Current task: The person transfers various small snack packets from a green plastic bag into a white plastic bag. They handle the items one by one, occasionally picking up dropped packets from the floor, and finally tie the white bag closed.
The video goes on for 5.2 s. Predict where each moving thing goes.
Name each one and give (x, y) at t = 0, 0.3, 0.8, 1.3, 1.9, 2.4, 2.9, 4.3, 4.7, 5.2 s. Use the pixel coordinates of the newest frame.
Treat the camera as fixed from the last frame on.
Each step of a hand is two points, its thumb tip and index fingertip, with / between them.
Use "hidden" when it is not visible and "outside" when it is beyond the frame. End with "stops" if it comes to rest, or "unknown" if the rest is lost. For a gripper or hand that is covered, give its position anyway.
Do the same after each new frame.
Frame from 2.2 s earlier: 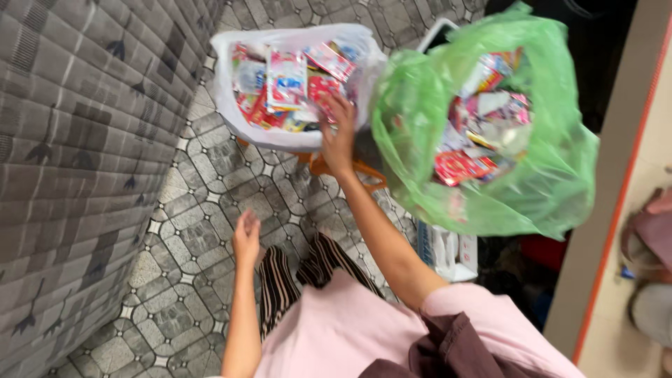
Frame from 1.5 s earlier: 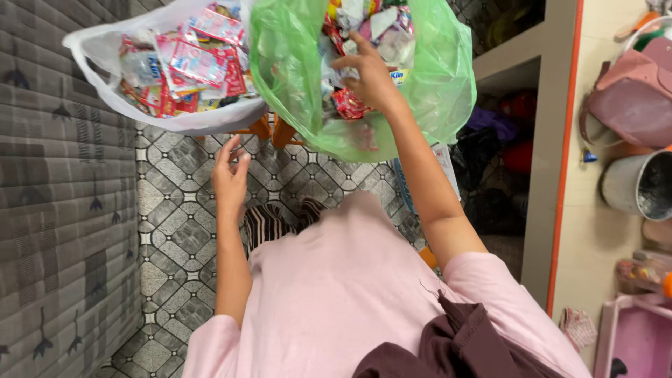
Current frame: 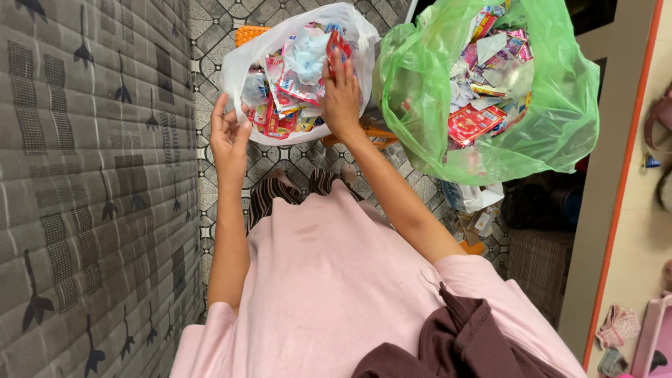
white plastic bag: (297, 76) (294, 75) (291, 76) (291, 76) (291, 76) (291, 76) (291, 76) (310, 82) (287, 69) (291, 66)
red Klin sachet: (337, 50) (318, 72) stops
large crumpled white paper: hidden hidden hidden (486, 62) (511, 61) (337, 79) (272, 89) (272, 89) (261, 106) (268, 110)
small white and blue carton: hidden hidden hidden hidden (437, 105) hidden hidden (319, 83) (266, 73) (268, 79)
left hand: (249, 122)/(223, 94) (248, 121)/(219, 90) (321, 108)/(285, 73) (429, 133)/(440, 95) (413, 106)/(402, 103) (266, 121)/(229, 97) (249, 126)/(204, 96) (258, 112)/(216, 81) (236, 113)/(190, 78) (245, 120)/(205, 79)
right hand: (327, 96)/(325, 60) (303, 132)/(290, 104) (443, 110)/(456, 69) (509, 72)/(517, 58) (548, 69)/(557, 53) (353, 97)/(361, 77) (285, 151)/(273, 127) (325, 102)/(325, 65) (258, 122)/(253, 92) (262, 124)/(254, 92)

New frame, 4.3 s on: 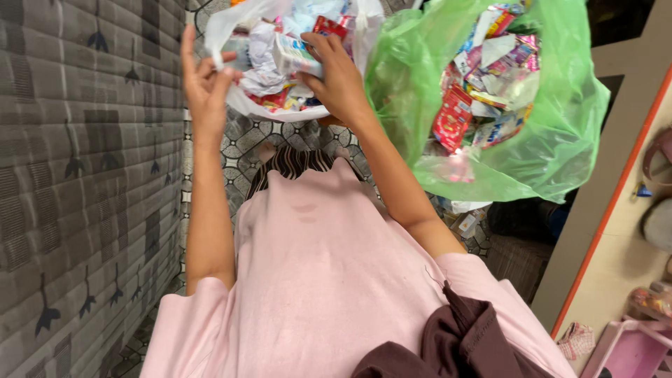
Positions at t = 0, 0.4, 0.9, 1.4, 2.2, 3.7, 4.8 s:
white plastic bag: (294, 55) (269, 36) (274, 35) (284, 72) stops
large crumpled white paper: (262, 61) (248, 74) (255, 80) (261, 85) stops
small white and blue carton: (298, 56) (260, 40) (260, 48) stops
left hand: (230, 75)/(188, 33) (200, 71)/(157, 25) (210, 80)/(174, 29) (220, 62)/(155, 11) (397, 158)/(401, 130) (288, 128)/(268, 90) (376, 174)/(377, 168)
right hand: (303, 78)/(306, 38) (243, 90)/(242, 57) (246, 93)/(241, 57) (416, 136)/(451, 84) (478, 119)/(497, 88) (429, 145)/(431, 134) (502, 172)/(519, 159)

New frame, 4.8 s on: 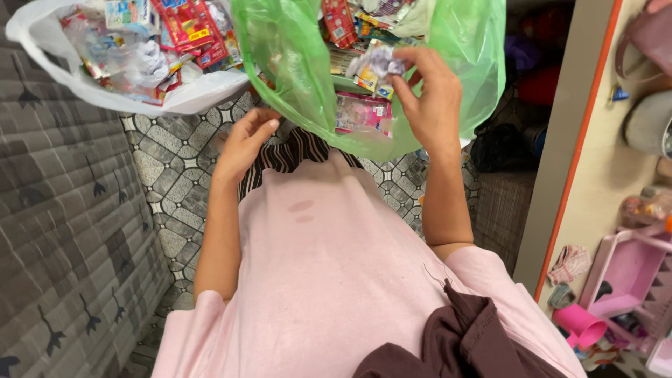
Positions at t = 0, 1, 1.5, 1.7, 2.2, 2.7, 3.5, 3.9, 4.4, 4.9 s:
green plastic bag: (370, 65) (374, 71) (365, 77) (366, 76) (384, 50) (368, 68) (362, 63) (354, 59) (350, 36) (350, 36)
small crumpled white paper: (378, 61) (144, 64) (144, 64) (144, 64) (144, 64) (144, 64) (144, 64) (144, 64) (144, 64) hidden
magenta Klin packet: (363, 113) (365, 114) (366, 118) (410, 77) (162, 42) (138, 19) stops
printed cardboard piece: hidden hidden hidden hidden hidden hidden hidden (405, 17) outside outside
pink and pale blue sachet: hidden hidden hidden hidden hidden hidden (353, 59) (352, 1) (241, 29) (146, 77)
plain cardboard piece: hidden hidden hidden hidden hidden hidden (351, 80) (359, 31) (363, 34) (366, 38)
left hand: (276, 123)/(280, 117) (356, 125)/(321, 92) (317, 137)/(324, 132) (289, 148)/(297, 133) (315, 135)/(292, 125) (270, 115)/(282, 107) (249, 117)/(266, 104) (246, 113)/(256, 96) (159, 120)/(144, 101) (128, 116)/(111, 97)
right hand: (389, 78)/(397, 54) (370, 126)/(370, 108) (377, 129)/(382, 118) (423, 93)/(426, 87) (190, 67)/(173, 38) (345, 137)/(340, 126) (378, 69)/(375, 54) (419, 4)/(428, 3) outside outside

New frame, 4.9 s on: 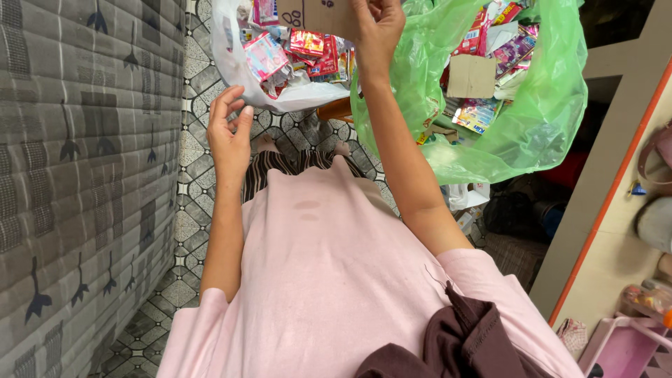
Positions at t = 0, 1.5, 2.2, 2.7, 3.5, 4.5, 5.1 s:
green plastic bag: (472, 84) (474, 130) (494, 138) (498, 135) (485, 139) (508, 123) (508, 123)
printed cardboard piece: (317, 15) (320, 82) (320, 82) (320, 82) (320, 82) (320, 82) hidden
white tissue and cardboard strip: hidden hidden (492, 157) (345, 93) (319, 87) (319, 87) hidden
multicoloured candy wrapper: (475, 168) (475, 168) (475, 168) (475, 168) (444, 164) (363, 68) (323, 73)
left hand: (249, 109)/(241, 90) (398, 182)/(406, 167) (401, 161)/(399, 147) (391, 172)/(392, 165) (412, 172)/(411, 158) (311, 150)/(303, 127) (377, 130)/(330, 74)
right hand: outside (432, 184)/(442, 151) (504, 138)/(511, 138) (352, 74)/(355, 64) (424, 184)/(445, 154) (357, 88)/(364, 65) (471, 101)/(477, 84)

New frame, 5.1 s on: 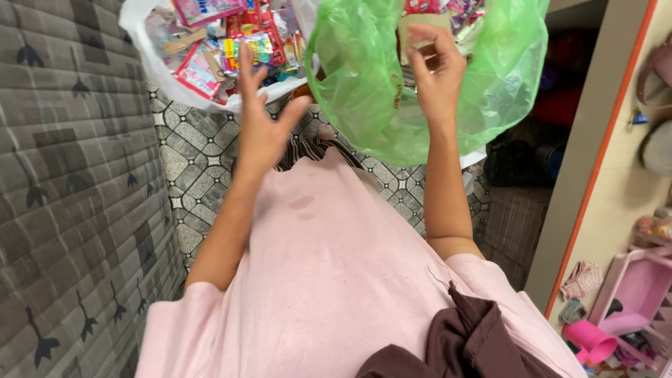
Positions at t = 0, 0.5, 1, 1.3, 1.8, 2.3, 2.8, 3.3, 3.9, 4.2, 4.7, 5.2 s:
white plastic bag: (218, 48) (218, 48) (218, 48) (218, 48) (218, 48) (218, 48) (218, 48) (218, 48) (218, 48) (200, 40) (210, 36) (210, 36)
green plastic bag: (428, 71) (426, 68) (403, 59) (404, 56) (410, 51) (410, 51) (410, 51) (410, 51) (410, 51) (410, 51) (410, 51) (410, 69)
plain cardboard piece: (420, 34) (414, 44) (364, 70) (344, 73) (350, 64) (237, 30) (228, 21) stops
empty tape ring: hidden hidden (345, 29) (354, 34) (328, 17) (270, 13) (226, 10) stops
red Klin sachet with brown wrapper: hidden hidden hidden hidden hidden hidden hidden (403, 32) (315, 68) (222, 37) (213, 53) (213, 53)
left hand: (306, 104)/(238, 51) (331, 66)/(332, 8) (278, 61)/(237, 18) (269, 62)/(241, 9) (205, 76)/(151, 33) (185, 78)/(114, 32) (222, 77)/(190, 41) (322, 90)/(321, 61) (180, 81)/(93, 47) (171, 83)/(99, 49) (172, 70)/(96, 29) (340, 84)/(347, 49)
right hand: (410, 53)/(412, 31) (414, 72)/(420, 42) (379, 80)/(381, 68) (357, 78)/(366, 65) (351, 76)/(353, 53) (230, 37)/(226, 13) (384, 62)/(383, 48) (355, 65)/(362, 43) (362, 19)/(356, 14) (244, 8)/(244, 4) (285, 78)/(276, 61) (419, 103)/(420, 86)

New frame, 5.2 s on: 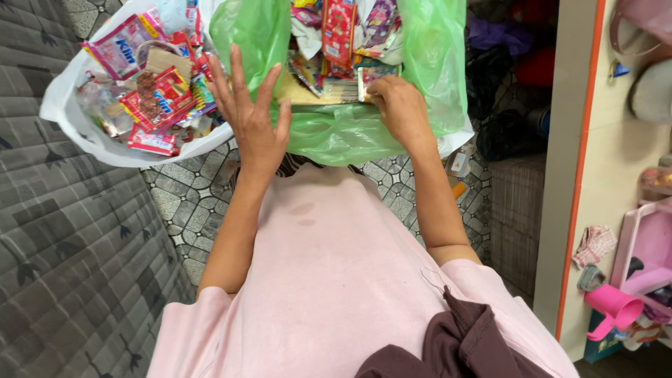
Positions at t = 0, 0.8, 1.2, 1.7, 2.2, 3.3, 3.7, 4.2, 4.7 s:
green plastic bag: (341, 76) (355, 69) (354, 74) (360, 68) (339, 48) (339, 48) (339, 48) (359, 61) (347, 62)
red patterned sachet: (338, 31) (377, 39) (384, 56) (383, 48) (131, 55) (217, 49) stops
pastel Klin sachet: (377, 82) (378, 95) (381, 92) (375, 82) (141, 73) (201, 112) stops
yellow wrapper and white paper bunch: hidden hidden hidden hidden (311, 9) (311, 9) (322, 9) (362, 19) (304, 2)
left hand: (285, 101)/(279, 67) (283, 110)/(275, 77) (286, 115)/(273, 73) (286, 108)/(269, 69) (118, 142)/(96, 127) (116, 119)/(93, 113) (305, 106)/(300, 85) (299, 99)/(281, 64) (176, 117)/(161, 98)
right hand: (374, 101)/(370, 84) (394, 111)/(383, 77) (386, 108)/(385, 88) (410, 67)/(409, 60) (188, 81)/(175, 71) (304, 59)/(297, 43) (317, 47)/outside (383, 27)/(385, 4) outside

